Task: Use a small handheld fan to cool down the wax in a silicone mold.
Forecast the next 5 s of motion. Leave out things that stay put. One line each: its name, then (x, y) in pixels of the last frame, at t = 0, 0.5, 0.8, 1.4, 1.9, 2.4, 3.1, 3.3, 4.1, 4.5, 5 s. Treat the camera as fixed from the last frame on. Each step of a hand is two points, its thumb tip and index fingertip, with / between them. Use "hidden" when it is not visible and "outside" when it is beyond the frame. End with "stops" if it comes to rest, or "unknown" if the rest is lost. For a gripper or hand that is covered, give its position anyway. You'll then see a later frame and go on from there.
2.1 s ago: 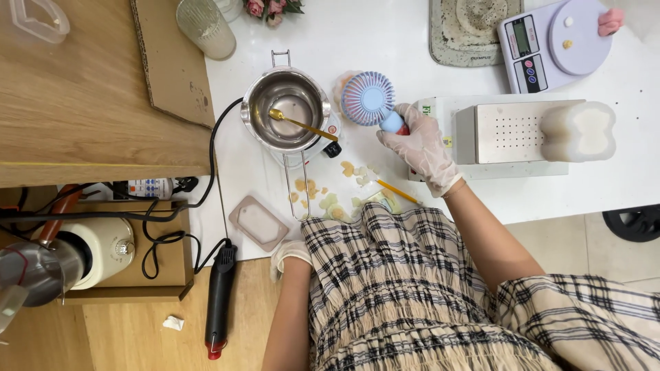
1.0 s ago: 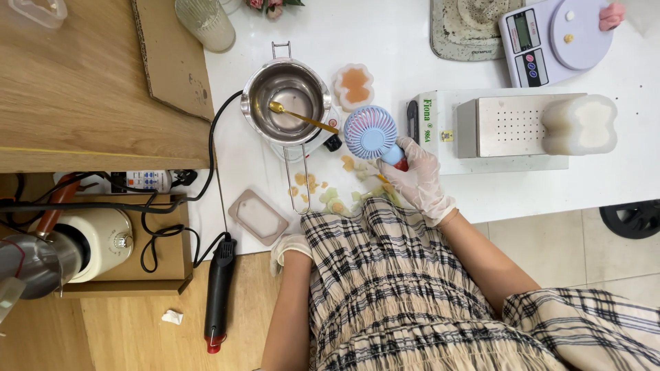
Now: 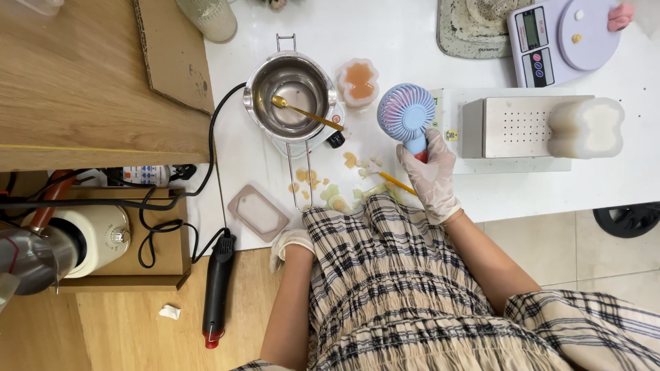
small blue handheld fan: (408, 122) (423, 126) (422, 126) (412, 132) (407, 134) (406, 131) (410, 128) (398, 134) (396, 137) (405, 133) (407, 131)
left hand: (314, 244)/(301, 249) (315, 242)/(308, 240) (317, 243)/(307, 244) (315, 242)/(309, 238) (311, 244)/(304, 242) (314, 231)/(306, 232) (316, 234)/(306, 237) (319, 242)/(304, 246) (307, 239)/(302, 236) (304, 240)/(302, 232) (301, 232)/(299, 228)
right hand: (399, 149)/(410, 140) (412, 152)/(419, 138) (414, 152)/(420, 135) (403, 156)/(414, 147) (399, 158)/(410, 146) (399, 157)/(410, 145) (400, 155)/(411, 145) (393, 158)/(403, 146) (390, 161)/(401, 148) (396, 159)/(409, 146) (398, 157)/(409, 147)

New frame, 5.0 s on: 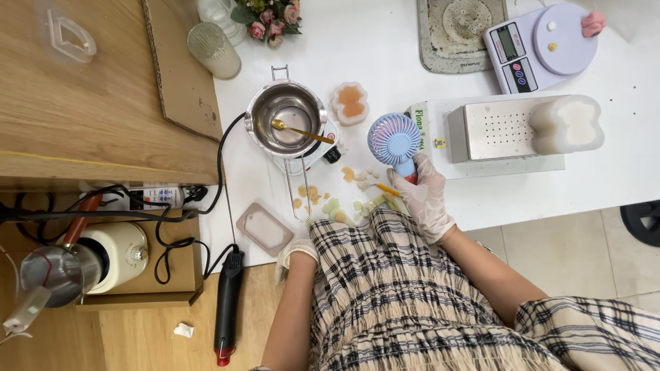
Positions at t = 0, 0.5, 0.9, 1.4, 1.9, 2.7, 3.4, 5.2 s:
small blue handheld fan: (397, 147) (392, 149) (400, 143) (398, 143) (409, 137) (404, 85) (360, 80) (383, 68)
left hand: (312, 253)/(311, 250) (316, 248)/(312, 246) (317, 246)/(312, 245) (321, 244)/(314, 245) (322, 245)/(315, 246) (326, 241)/(312, 249) unknown
right hand: (391, 171)/(402, 162) (386, 172)/(398, 161) (392, 168)/(401, 159) (389, 168)/(399, 159) (397, 164)/(405, 157) (402, 116)/(411, 107) (380, 103)/(379, 76) (400, 92)/(401, 66)

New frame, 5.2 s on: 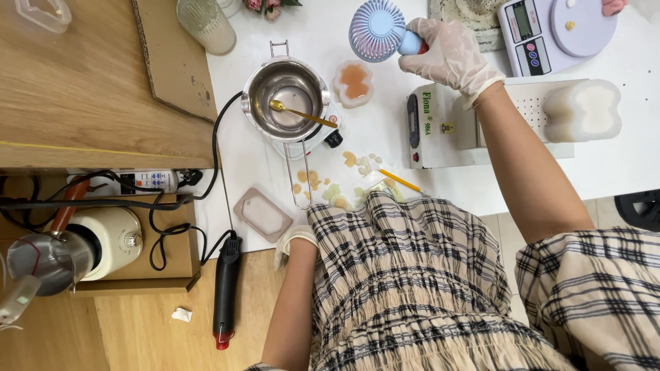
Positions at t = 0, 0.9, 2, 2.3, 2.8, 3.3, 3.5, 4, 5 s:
small blue handheld fan: (387, 34) (399, 91) (367, 120) (358, 109) (354, 99) stops
left hand: (313, 239)/(310, 236) (314, 232)/(310, 230) (381, 155)/(372, 149) (382, 136)/(373, 140) (378, 126)/(368, 124) (379, 125)/(372, 119) (372, 126)/(365, 126) (370, 120)/(354, 123) (375, 124)/(361, 127)
right hand: (405, 61)/(406, 32) (407, 117)/(413, 91) (366, 157)/(380, 130) (363, 151)/(371, 121) (358, 148)/(364, 113) (360, 151)/(368, 110) (363, 153)/(371, 107) (411, 158)/(407, 130) (415, 158)/(412, 131)

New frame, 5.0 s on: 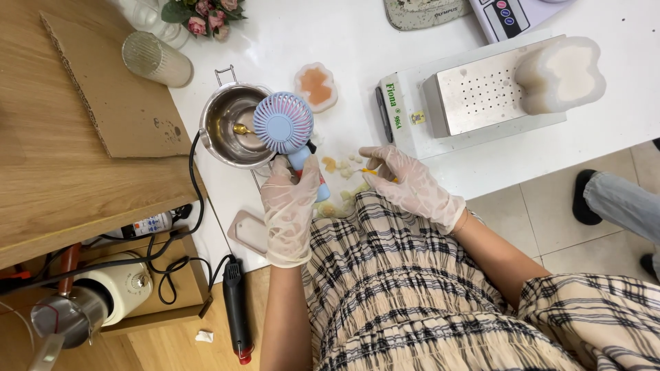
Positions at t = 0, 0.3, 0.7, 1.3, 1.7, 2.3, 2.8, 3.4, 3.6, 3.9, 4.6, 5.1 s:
small blue handheld fan: (290, 136) (290, 137) (291, 137) (291, 137) (292, 135) (291, 134) (291, 135) (293, 135) (293, 136) (296, 137) (325, 139) (358, 141)
left hand: (315, 160)/(306, 161) (316, 162)/(308, 160) (316, 161)/(308, 161) (315, 161)/(309, 161) (316, 159)/(310, 161) (317, 159)/(310, 161) (316, 159)/(310, 161) (318, 160)/(312, 162) (318, 162)/(312, 161) (319, 161)/(315, 161) (346, 168)/(333, 167) (370, 174)/(358, 170)
right hand: (369, 181)/(363, 151) (368, 182)/(363, 152) (366, 180)/(362, 153) (367, 179)/(363, 153) (368, 178)/(364, 152) (369, 178)/(364, 153) (368, 177)/(364, 153) (368, 177)/(364, 153) (369, 178)/(364, 154) (369, 179)/(364, 155) (352, 199)/(346, 150) (357, 184)/(360, 149)

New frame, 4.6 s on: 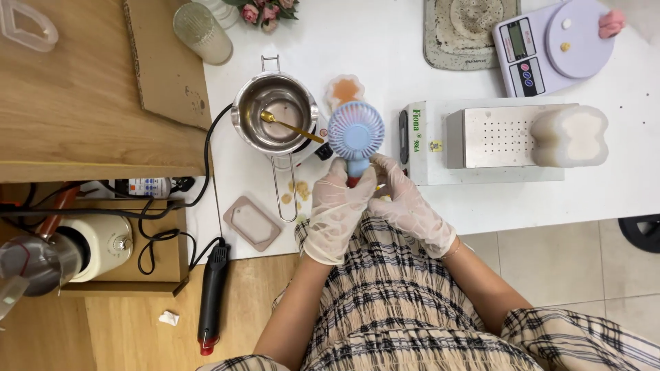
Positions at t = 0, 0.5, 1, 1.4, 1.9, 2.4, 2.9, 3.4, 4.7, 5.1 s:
small blue handheld fan: (356, 140) (383, 150) (403, 141) (405, 138) (403, 140) (403, 139) (403, 140) (403, 137) (399, 139) (394, 145)
left hand: (370, 170)/(356, 168) (392, 181)/(378, 176) (357, 206)/(352, 200) (327, 226)/(319, 219) (327, 230)/(306, 214) (330, 228)/(309, 212) (332, 229)/(308, 212) (335, 229)/(310, 210) (336, 229)/(309, 211) (338, 229)/(317, 214)
right hand: (365, 202)/(368, 156) (372, 190)/(380, 159) (398, 180)/(399, 155) (399, 175)/(400, 155) (399, 177)/(399, 152) (398, 177)/(399, 149) (399, 177)/(399, 152) (399, 175)/(399, 149) (397, 175)/(397, 151) (393, 181)/(393, 162)

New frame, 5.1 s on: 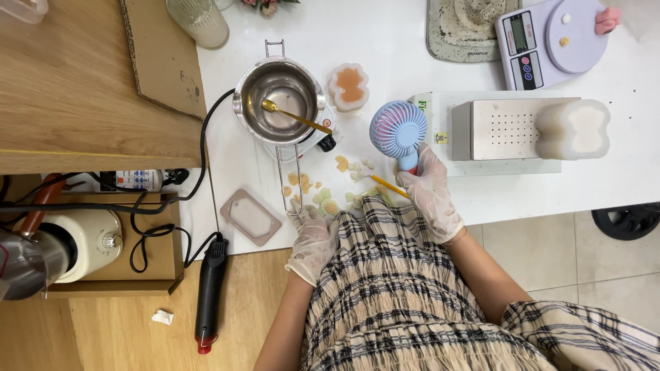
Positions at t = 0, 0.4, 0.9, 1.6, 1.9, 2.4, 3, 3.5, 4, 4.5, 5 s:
small blue handheld fan: (401, 138) (400, 137) (406, 93) (382, 53) (374, 52) (370, 48) (366, 47) (364, 46) (365, 48) (362, 53) (361, 54)
left hand: (338, 223)/(315, 209) (336, 222)/(307, 204) (336, 221)/(308, 205) (335, 219)/(312, 204) (335, 221)/(327, 214) (337, 222)/(327, 219) (337, 222)/(325, 214) (337, 220)/(312, 205) stops
right hand: (400, 174)/(400, 155) (399, 174)/(398, 153) (410, 137)/(408, 111) (399, 98)/(400, 69) (392, 95)/(393, 66) (389, 89)/(389, 60) (385, 87)/(385, 59) (384, 87)/(384, 58) (384, 87)/(384, 59) (381, 91)/(382, 63) (380, 93)/(380, 66)

